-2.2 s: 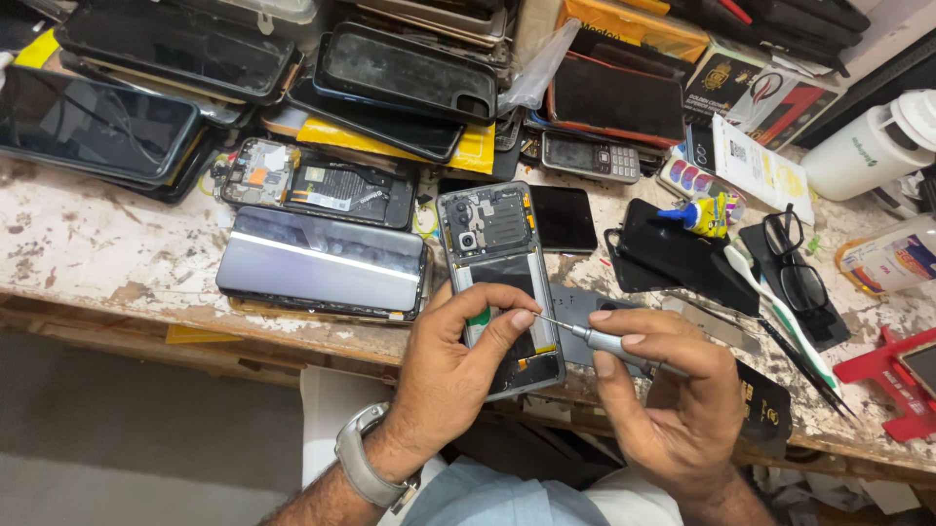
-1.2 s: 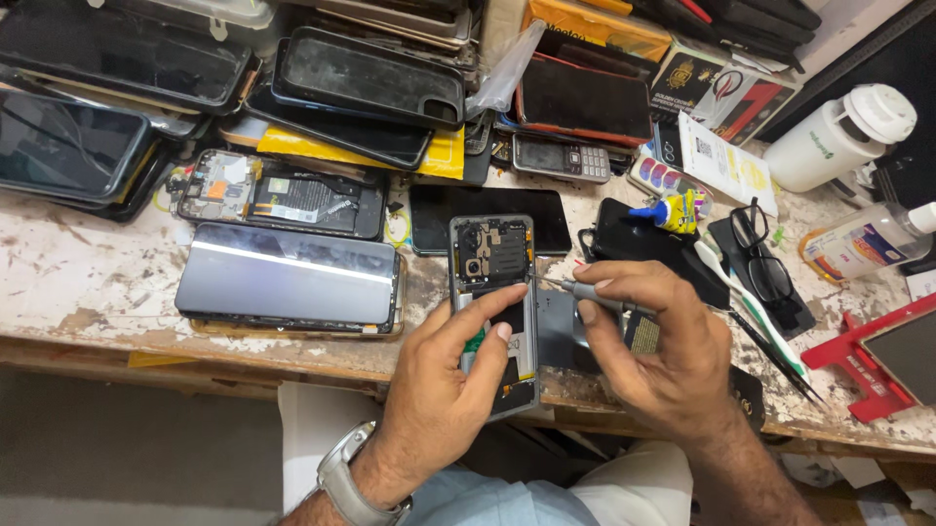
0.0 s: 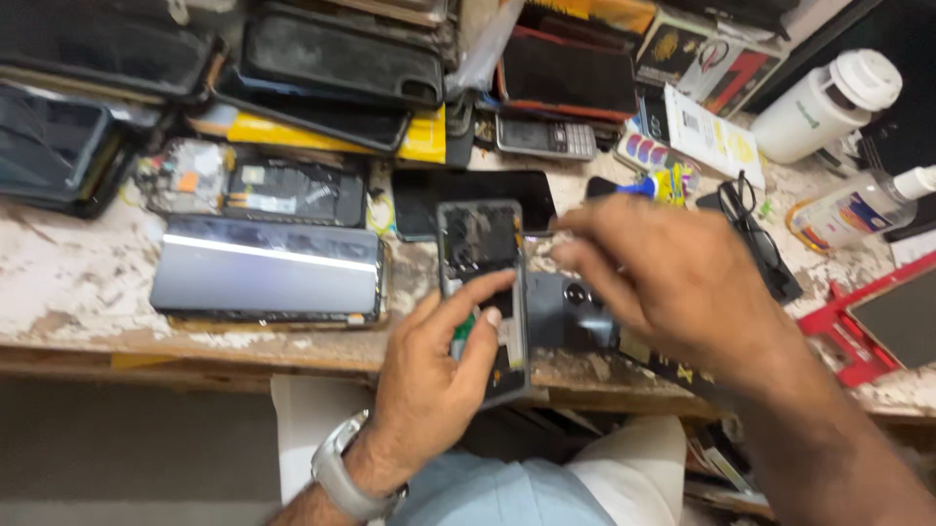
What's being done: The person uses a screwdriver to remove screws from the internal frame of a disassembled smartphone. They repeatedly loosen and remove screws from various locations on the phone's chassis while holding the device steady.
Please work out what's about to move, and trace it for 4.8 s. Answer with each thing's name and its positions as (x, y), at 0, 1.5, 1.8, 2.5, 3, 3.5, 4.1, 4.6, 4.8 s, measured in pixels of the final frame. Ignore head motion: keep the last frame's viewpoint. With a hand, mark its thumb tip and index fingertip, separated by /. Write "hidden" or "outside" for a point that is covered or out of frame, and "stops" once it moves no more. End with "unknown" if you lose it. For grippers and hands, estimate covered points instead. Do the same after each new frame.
silver precision screwdriver: (582, 245) (590, 271) (609, 273) (598, 311) (621, 299) (579, 246) (552, 217) stops
left hand: (486, 315)/(504, 275) (478, 300)/(493, 271) (481, 299)/(496, 280) (506, 305)/(505, 296) (503, 304)/(502, 300) (509, 315)/(507, 311) stops
right hand: (562, 255)/(556, 218) (572, 274)/(582, 246) (589, 278)/(602, 250) (587, 327)/(621, 295) (608, 313)/(653, 281) (569, 263)/(603, 232) (537, 233)/(564, 200) stops

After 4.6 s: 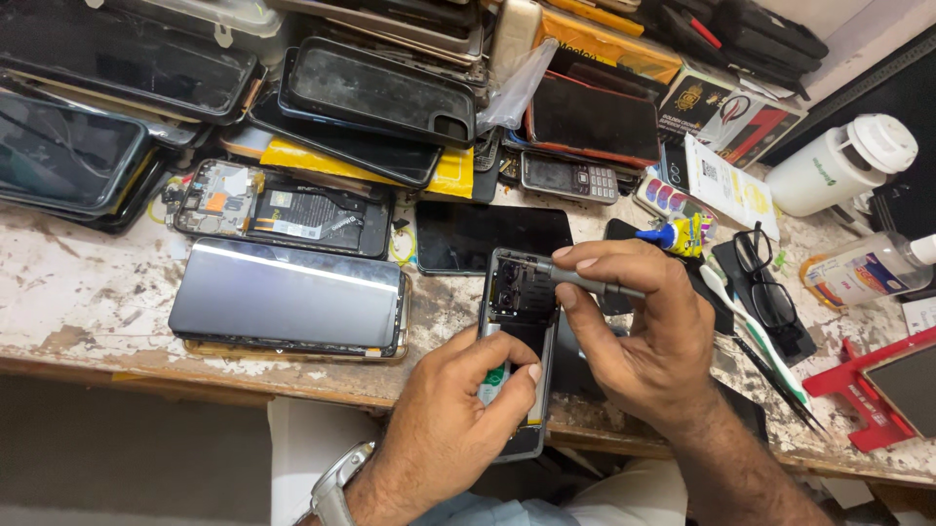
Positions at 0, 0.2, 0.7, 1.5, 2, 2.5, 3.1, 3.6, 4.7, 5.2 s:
silver precision screwdriver: (582, 281) (583, 282) (558, 271) (549, 269) (544, 263) (542, 261) (608, 378) (608, 382) (571, 287) (564, 286)
left hand: (531, 373)/(529, 368) (532, 375)/(530, 370) (531, 374)/(527, 367) (522, 378)/(523, 372) (520, 382)/(522, 375) (522, 379)/(522, 373) (515, 362)/(521, 356) (516, 366)/(521, 358) (507, 378)/(529, 356) (505, 378)/(529, 357)
right hand: (564, 292)/(595, 267) (568, 292)/(596, 268) (562, 292)/(559, 253) (530, 277)/(525, 237) (549, 288)/(539, 250) (525, 272)/(531, 246) (623, 394)/(643, 373) (618, 397)/(638, 380) (583, 296)/(594, 283) (577, 300)/(584, 284)

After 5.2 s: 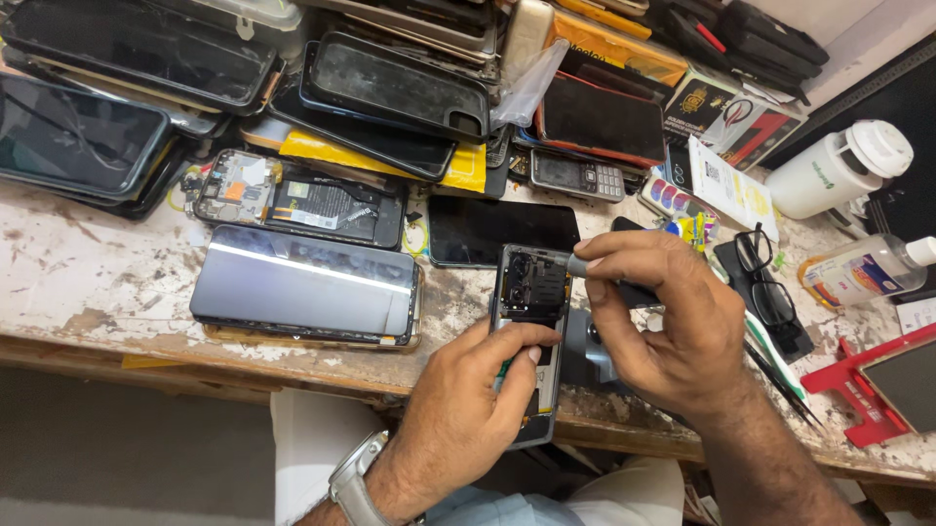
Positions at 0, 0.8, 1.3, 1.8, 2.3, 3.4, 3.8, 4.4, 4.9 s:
opened gray smartphone with green battery tab: (526, 343) (526, 348) (523, 350) (522, 349) (522, 349) (507, 328) (510, 329) (513, 331) (522, 341)
silver precision screwdriver: (586, 267) (583, 255) (573, 265) (567, 250) (562, 254) (650, 325) (626, 353) (622, 364) (668, 300)
left hand: (528, 357)/(549, 338) (527, 359)/(548, 342) (528, 361)/(548, 346) (525, 358)/(545, 343) (522, 359)/(539, 346) (529, 342)/(529, 321) (539, 348)/(536, 328) (532, 345)/(533, 338) (534, 350)/(546, 306)
right hand: (598, 282)/(607, 265) (572, 285)/(567, 247) (577, 273)/(569, 239) (570, 270)/(557, 238) (557, 270)/(555, 236) (626, 326)/(642, 307) (616, 369)/(651, 348) (607, 378)/(643, 357) (644, 312)/(686, 289)

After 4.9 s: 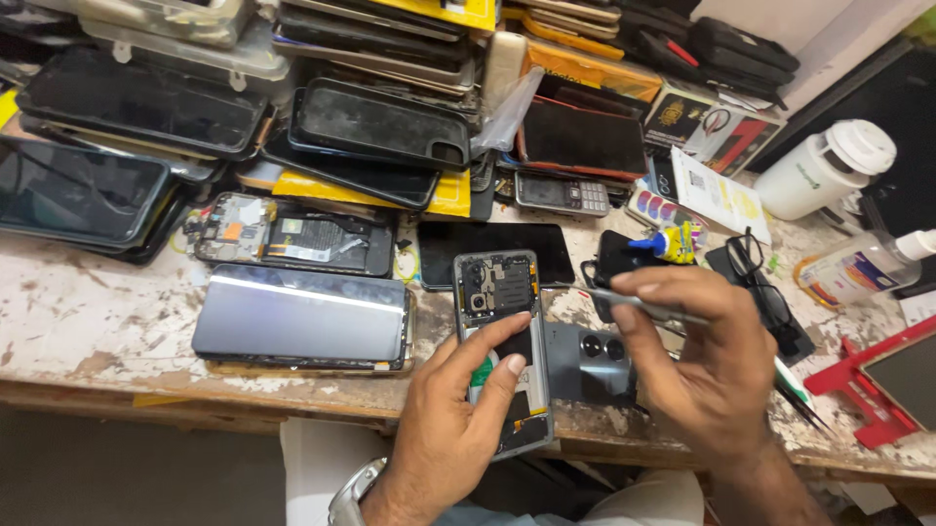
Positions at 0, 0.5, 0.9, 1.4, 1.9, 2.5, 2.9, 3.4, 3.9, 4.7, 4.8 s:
silver precision screwdriver: (638, 304) (607, 298) (606, 301) (594, 356) (596, 357) (593, 366) (591, 372) (592, 369) (614, 306) (594, 293) (595, 291)
left hand: (514, 360)/(524, 317) (512, 363)/(525, 322) (513, 366)/(525, 325) (513, 359)/(520, 336) (514, 357)/(518, 348) (515, 360)/(522, 351) (518, 360)/(526, 352) (521, 362)/(531, 352) (526, 374)/(529, 311) (520, 377)/(526, 319) (521, 376)/(526, 318)
right hand: (618, 317)/(652, 293) (589, 303)/(613, 286) (590, 306)/(613, 289) (594, 372)/(624, 346) (589, 374)/(620, 350) (586, 381)/(613, 359) (584, 387)/(615, 371) (588, 388)/(616, 370) (614, 319)/(643, 303) (600, 310)/(596, 291) (597, 309)/(589, 288)

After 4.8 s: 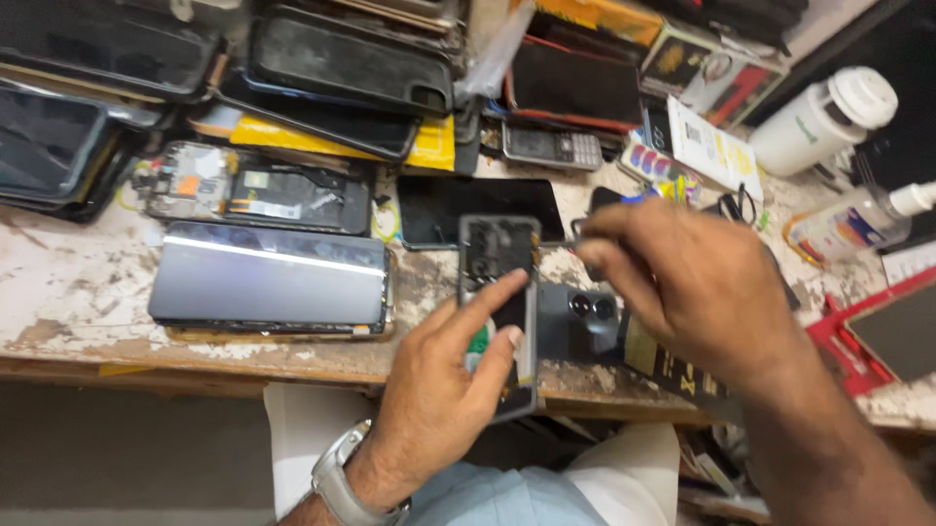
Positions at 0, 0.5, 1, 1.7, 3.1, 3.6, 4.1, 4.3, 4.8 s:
silver precision screwdriver: (591, 244) (580, 241) (582, 232) (587, 234) (614, 321) (612, 331) (611, 335) (612, 338) (640, 277)
left hand: (511, 334)/(516, 274) (508, 331)/(511, 271) (508, 334)/(511, 276) (506, 334)/(509, 278) (526, 333)/(523, 298) (515, 327)/(516, 316) (514, 326)/(518, 318) (514, 327)/(521, 318) (522, 331)/(525, 283)
right hand: (592, 263)/(585, 240) (573, 245)/(564, 200) (583, 248)/(566, 203) (569, 255)/(569, 215) (614, 331)/(634, 298) (609, 343)/(633, 312) (603, 347)/(624, 317) (605, 351)/(627, 322) (625, 287)/(655, 262)

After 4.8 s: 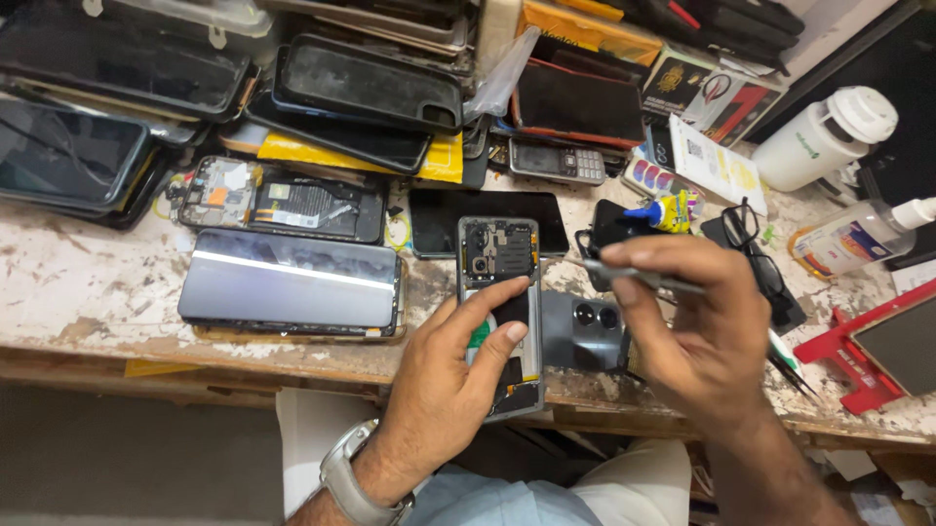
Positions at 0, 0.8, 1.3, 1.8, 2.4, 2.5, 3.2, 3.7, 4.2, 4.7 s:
opened gray smartphone with green battery tab: (500, 317) (499, 320) (497, 322) (494, 322) (497, 324) (498, 324) (496, 325) (481, 303) (487, 305) (490, 306)
silver precision screwdriver: (629, 275) (575, 237) (559, 236) (552, 228) (557, 226) (553, 229) (570, 227) (621, 299) (625, 326) (607, 337)
left hand: (519, 326)/(523, 282) (511, 331)/(524, 290) (510, 332)/(523, 291) (507, 332)/(518, 290) (508, 330)/(519, 289) (507, 331)/(518, 290) (506, 333)/(513, 292) (497, 314)/(506, 287) (515, 326)/(515, 306) (518, 327)/(516, 318)
right hand: (615, 285)/(641, 261) (569, 260)/(574, 226) (556, 241)/(544, 206) (549, 239)/(540, 210) (547, 238)/(540, 205) (544, 238)/(539, 204) (561, 238)/(565, 192) (610, 301)/(620, 276) (609, 336)/(641, 304) (597, 352)/(636, 322)

